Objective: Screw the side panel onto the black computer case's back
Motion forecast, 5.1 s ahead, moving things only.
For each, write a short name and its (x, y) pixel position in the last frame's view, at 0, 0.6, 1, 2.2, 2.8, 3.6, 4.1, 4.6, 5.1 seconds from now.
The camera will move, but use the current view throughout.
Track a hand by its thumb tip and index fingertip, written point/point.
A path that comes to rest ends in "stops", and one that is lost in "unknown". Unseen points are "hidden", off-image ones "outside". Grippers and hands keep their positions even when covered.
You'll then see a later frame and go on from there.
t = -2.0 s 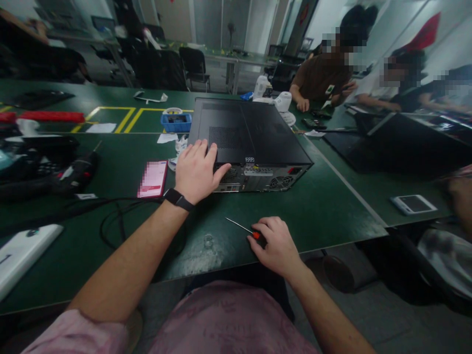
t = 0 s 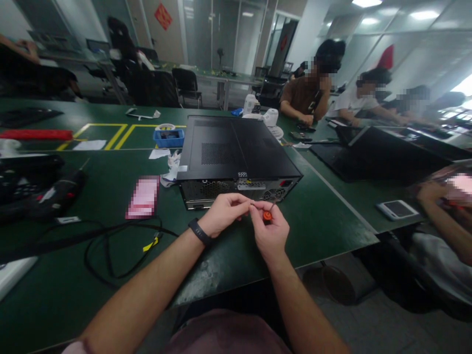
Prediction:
orange and black screwdriver: (267, 215) (254, 220) (254, 216) (250, 213) (257, 230) (257, 230) (258, 223) stops
left hand: (256, 202)/(254, 206) (246, 207)/(243, 212) (243, 201)/(241, 207) (230, 190)/(230, 196) (228, 189)/(228, 195) (233, 190)/(234, 191) (240, 184)/(241, 183) stops
right hand: (252, 207)/(253, 205) (245, 214)/(244, 212) (248, 215)/(247, 207) (250, 222)/(254, 210) (262, 237)/(261, 232) (260, 238)/(261, 232) (259, 231)/(261, 226) stops

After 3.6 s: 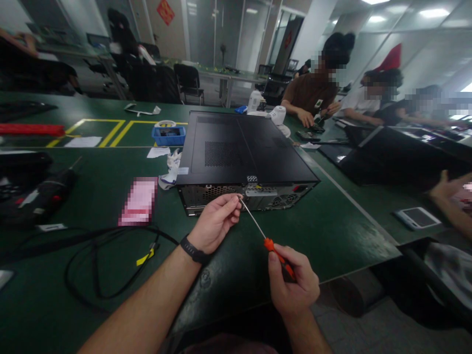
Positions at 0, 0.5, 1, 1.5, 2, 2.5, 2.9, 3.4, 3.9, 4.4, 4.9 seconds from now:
orange and black screwdriver: (269, 245) (271, 239) (270, 238) (270, 238) (270, 236) (271, 236) (269, 234) (272, 233) (270, 234) (273, 233) (274, 231)
left hand: (241, 197)/(242, 198) (250, 191)/(250, 189) (250, 190)/(248, 189) (249, 189)/(247, 189) (249, 187)/(248, 188) (249, 187)/(248, 189) (250, 188)/(249, 189) (255, 195)/(258, 200) (267, 206)/(268, 212) (265, 201)/(263, 214) (242, 177)/(243, 167)
right hand: (272, 254)/(274, 248) (273, 248)/(275, 241) (272, 247)/(274, 240) (272, 247)/(275, 241) (272, 245)/(275, 239) (272, 246)/(276, 239) (272, 243)/(275, 237) (272, 245)/(270, 236) (271, 241)/(272, 233) (277, 248)/(283, 238) (282, 252)/(284, 241)

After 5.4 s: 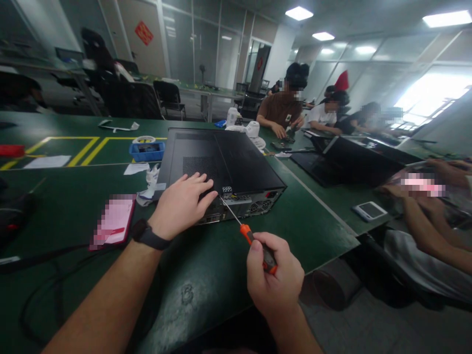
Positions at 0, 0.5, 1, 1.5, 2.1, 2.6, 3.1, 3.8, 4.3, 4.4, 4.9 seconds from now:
left hand: (214, 193)/(213, 184) (214, 196)/(213, 184) (214, 196)/(213, 184) (214, 196)/(214, 184) (214, 196)/(213, 184) (214, 196)/(213, 184) (213, 196)/(214, 184) (211, 198)/(213, 183) (207, 205)/(212, 182) (204, 205)/(212, 181) (202, 206)/(212, 181)
right hand: (256, 243)/(254, 238) (252, 258)/(251, 246) (254, 250)/(250, 241) (249, 251)/(251, 242) stops

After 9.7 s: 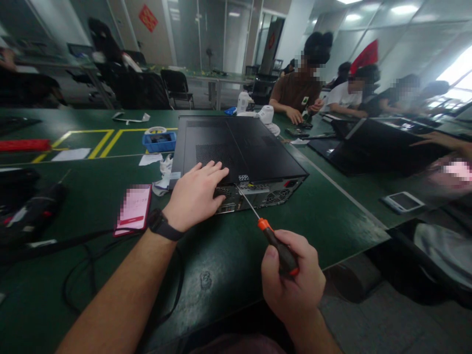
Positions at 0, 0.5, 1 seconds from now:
orange and black screwdriver: (264, 225) (267, 226) (280, 237)
right hand: (272, 247)/(277, 234) (277, 244)/(279, 234) (284, 254)/(294, 250)

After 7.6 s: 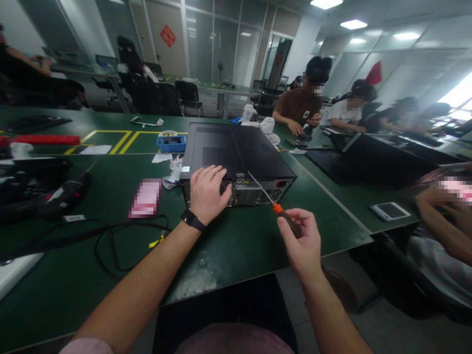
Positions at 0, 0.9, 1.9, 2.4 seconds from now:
orange and black screwdriver: (278, 209) (259, 192) (247, 188) (247, 197)
right hand: (280, 218)/(285, 214) (260, 205)/(269, 198) (243, 205)/(250, 194) (244, 212)/(245, 205)

